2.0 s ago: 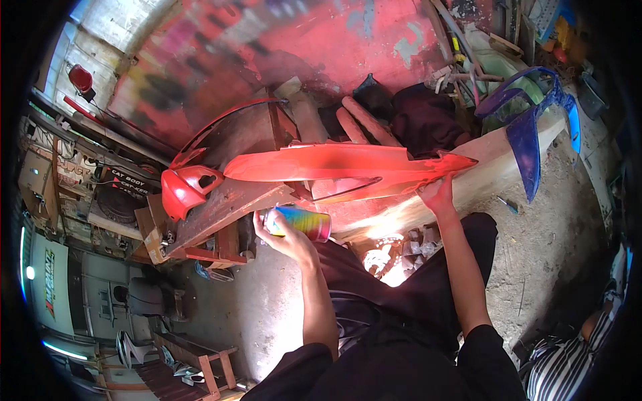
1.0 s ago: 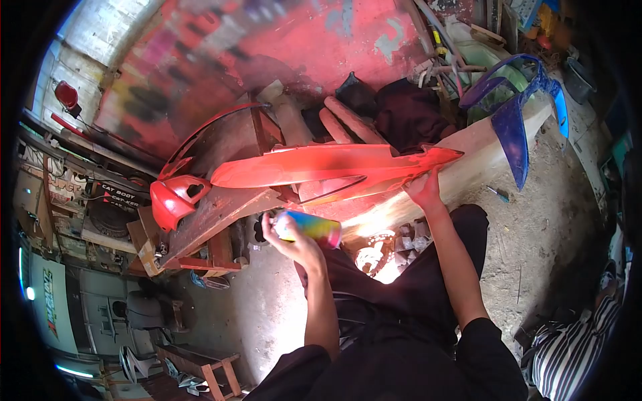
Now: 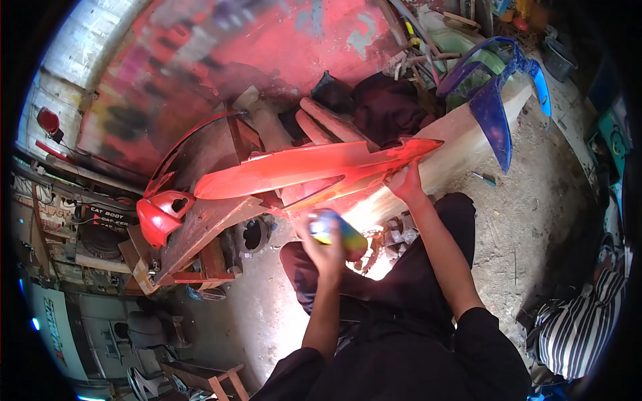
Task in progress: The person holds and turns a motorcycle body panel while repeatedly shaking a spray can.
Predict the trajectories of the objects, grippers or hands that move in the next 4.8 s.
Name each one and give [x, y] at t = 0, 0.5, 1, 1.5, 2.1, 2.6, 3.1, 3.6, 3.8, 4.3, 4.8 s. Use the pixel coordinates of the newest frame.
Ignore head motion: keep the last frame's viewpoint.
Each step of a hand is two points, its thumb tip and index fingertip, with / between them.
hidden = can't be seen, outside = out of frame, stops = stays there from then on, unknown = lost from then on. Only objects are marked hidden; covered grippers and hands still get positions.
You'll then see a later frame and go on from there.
multicolored spray paint can: [337, 234] [352, 235] [359, 238] [369, 241] [296, 241] [277, 245] [260, 247] [241, 253] [206, 262] [222, 257] [222, 257]
left hand: [337, 221]/[313, 210] [348, 221]/[325, 210] [359, 227]/[340, 212] [372, 232]/[355, 214] [279, 230]/[262, 223] [257, 233]/[245, 226] [243, 238]/[224, 232] [224, 246]/[209, 242] [182, 262]/[179, 266] [201, 254]/[190, 257] [200, 255]/[190, 258]

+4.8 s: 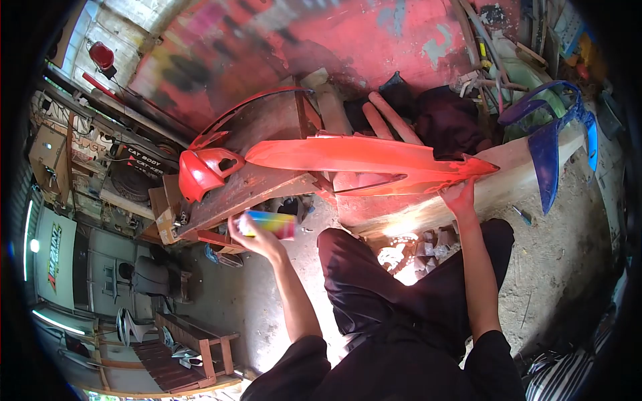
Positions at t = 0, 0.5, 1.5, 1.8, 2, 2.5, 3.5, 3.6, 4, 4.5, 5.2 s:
multicolored spray paint can: [267, 225] [283, 221] [331, 226] [333, 222] [363, 232] [381, 236] [358, 234] [362, 240] [363, 243] [368, 237] [379, 240]
long red motorcycle side panel: [372, 157] [373, 158] [375, 158] [375, 157] [376, 158] [377, 158] [377, 158] [376, 157] [369, 155] [375, 155] [386, 154]
left hand: [246, 217]/[232, 218] [261, 213]/[248, 213] [319, 215]/[297, 203] [317, 207]/[300, 200] [360, 220]/[341, 206] [385, 226]/[369, 208] [358, 218]/[338, 200] [361, 223]/[345, 208] [355, 221]/[361, 218] [358, 212]/[376, 215] [371, 215]/[387, 217]

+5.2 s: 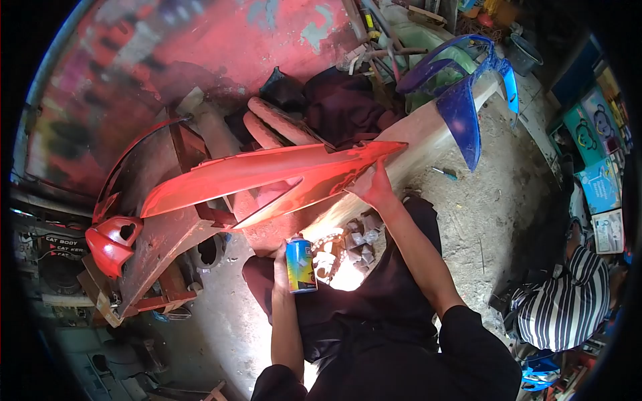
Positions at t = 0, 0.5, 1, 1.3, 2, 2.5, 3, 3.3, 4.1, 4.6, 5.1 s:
multicolored spray paint can: [300, 265] [306, 264] [320, 265] [337, 256] [348, 241] [377, 215] [387, 207] [393, 210] [408, 196] [390, 211] [392, 204]
long red motorcycle side panel: [276, 168] [276, 168] [263, 170] stops
left hand: [280, 242]/[298, 237] [289, 242]/[307, 238] [307, 252]/[300, 239] [332, 245]/[310, 230] [346, 253]/[335, 239] [242, 238]/[238, 231] [228, 232]/[235, 218] [227, 231]/[243, 214] [231, 231]/[248, 221] stops
right hand: [388, 151]/[350, 148] [389, 154]/[355, 151] [365, 196]/[358, 193] [330, 260]/[331, 225] [360, 223]/[357, 204] [377, 198]/[388, 175] [389, 185]/[404, 164] [391, 185]/[402, 166] [418, 168]/[434, 148] [387, 193]/[406, 177] [386, 184]/[403, 161]

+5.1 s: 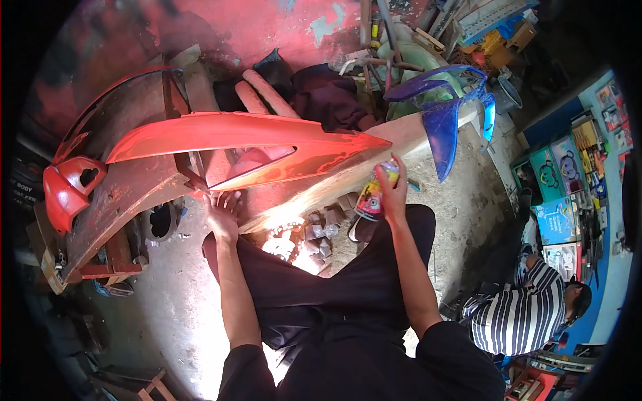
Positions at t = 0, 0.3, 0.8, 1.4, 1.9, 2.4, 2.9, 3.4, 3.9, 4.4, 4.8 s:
multicolored spray paint can: [378, 189] [375, 197] [405, 186] [381, 212] [385, 220] [399, 213] [405, 211] [400, 211] [407, 197] stops
right hand: [378, 170]/[393, 153] [373, 177]/[386, 164] [409, 163]/[427, 153] [379, 194]/[397, 178] [381, 203]/[394, 189] [403, 191]/[418, 181] [412, 187]/[427, 178] [402, 187]/[415, 179] [409, 173]/[422, 165] [403, 173]/[417, 164] [408, 172]/[419, 166]

